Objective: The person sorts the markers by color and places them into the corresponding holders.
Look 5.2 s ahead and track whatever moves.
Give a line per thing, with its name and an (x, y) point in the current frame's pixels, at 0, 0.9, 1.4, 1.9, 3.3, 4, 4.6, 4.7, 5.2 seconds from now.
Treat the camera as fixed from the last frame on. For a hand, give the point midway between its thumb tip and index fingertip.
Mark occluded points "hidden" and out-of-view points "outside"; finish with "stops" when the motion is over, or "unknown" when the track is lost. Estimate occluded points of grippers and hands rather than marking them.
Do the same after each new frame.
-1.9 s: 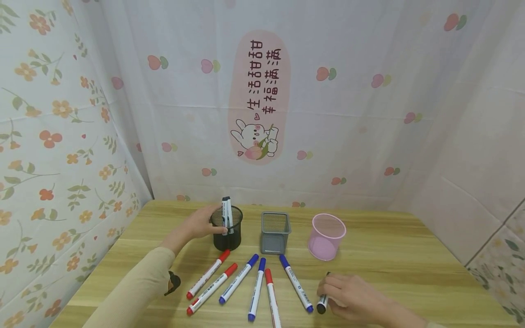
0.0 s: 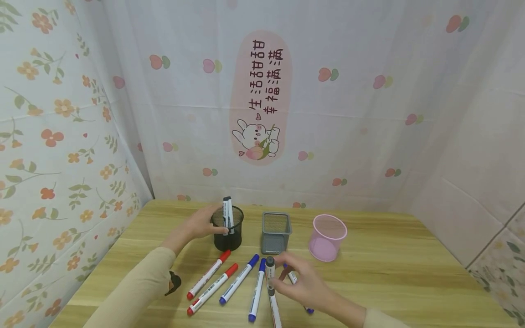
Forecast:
black-capped white marker: (271, 276) (251, 249) (244, 233) (239, 217) (231, 198) (229, 215) stops
right hand: (271, 277) (253, 247) (245, 231) (239, 216) (231, 192) (231, 203) (240, 202) (245, 203) (269, 209)

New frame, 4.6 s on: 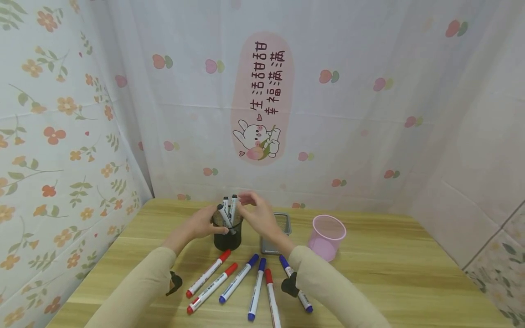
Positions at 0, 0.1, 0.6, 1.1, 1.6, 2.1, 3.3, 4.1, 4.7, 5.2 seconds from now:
blue-capped white marker: (239, 279) (239, 279) (239, 279) (239, 279) (239, 279) (241, 279) (244, 285) (247, 283) (260, 277) (263, 272)
left hand: (228, 222) (228, 223) (222, 219) (226, 216) (234, 282) (236, 296) (245, 307) (253, 296) (268, 282) (273, 268)
right hand: (240, 202) (245, 203) (269, 209) (287, 216) (284, 219) stops

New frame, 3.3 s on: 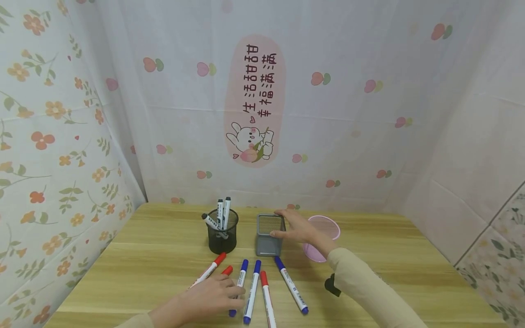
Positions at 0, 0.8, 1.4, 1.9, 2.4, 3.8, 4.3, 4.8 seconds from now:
blue-capped white marker: (239, 288) (242, 285) (254, 279) (257, 275) (257, 261) (260, 207) (265, 199) (266, 198)
left hand: (240, 310) (248, 299) (262, 283) (267, 270) (266, 253) (268, 196) (273, 183) (274, 182)

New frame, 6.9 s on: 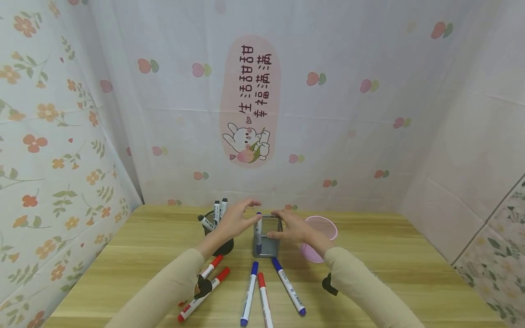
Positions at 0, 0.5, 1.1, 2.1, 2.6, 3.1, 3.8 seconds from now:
blue-capped white marker: (249, 294) (249, 294) (249, 294) (251, 293) (252, 293) (253, 299) (265, 312)
left hand: (264, 211) (262, 233) (261, 278) (250, 302) (254, 309) (258, 324) (268, 319)

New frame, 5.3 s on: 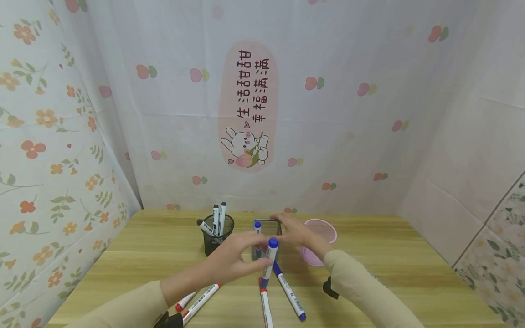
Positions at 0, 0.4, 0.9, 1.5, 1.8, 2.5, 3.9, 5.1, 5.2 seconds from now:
blue-capped white marker: (268, 262) (269, 241) (267, 218) (267, 205) (267, 205) (260, 226) hidden (261, 243) (261, 243)
left hand: (275, 259) (276, 236) (274, 212) (274, 197) (273, 197) (267, 218) (277, 252) (298, 312) (298, 312)

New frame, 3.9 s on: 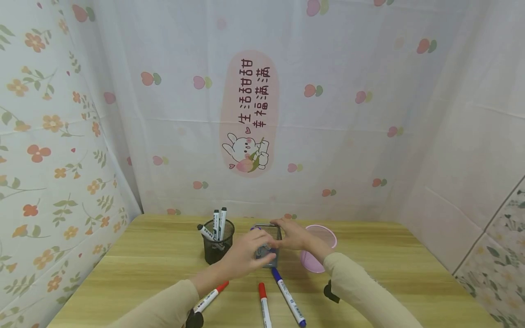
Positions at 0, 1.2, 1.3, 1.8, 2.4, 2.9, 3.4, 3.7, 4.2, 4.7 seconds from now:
blue-capped white marker: (288, 297) (289, 297) (289, 297) (286, 298) (287, 306) (300, 314) (292, 287) (288, 268) (278, 231) (269, 211)
left hand: (279, 254) (300, 315) (300, 315) (298, 323) outside (306, 318) (303, 286) (297, 261) (286, 221) (276, 201)

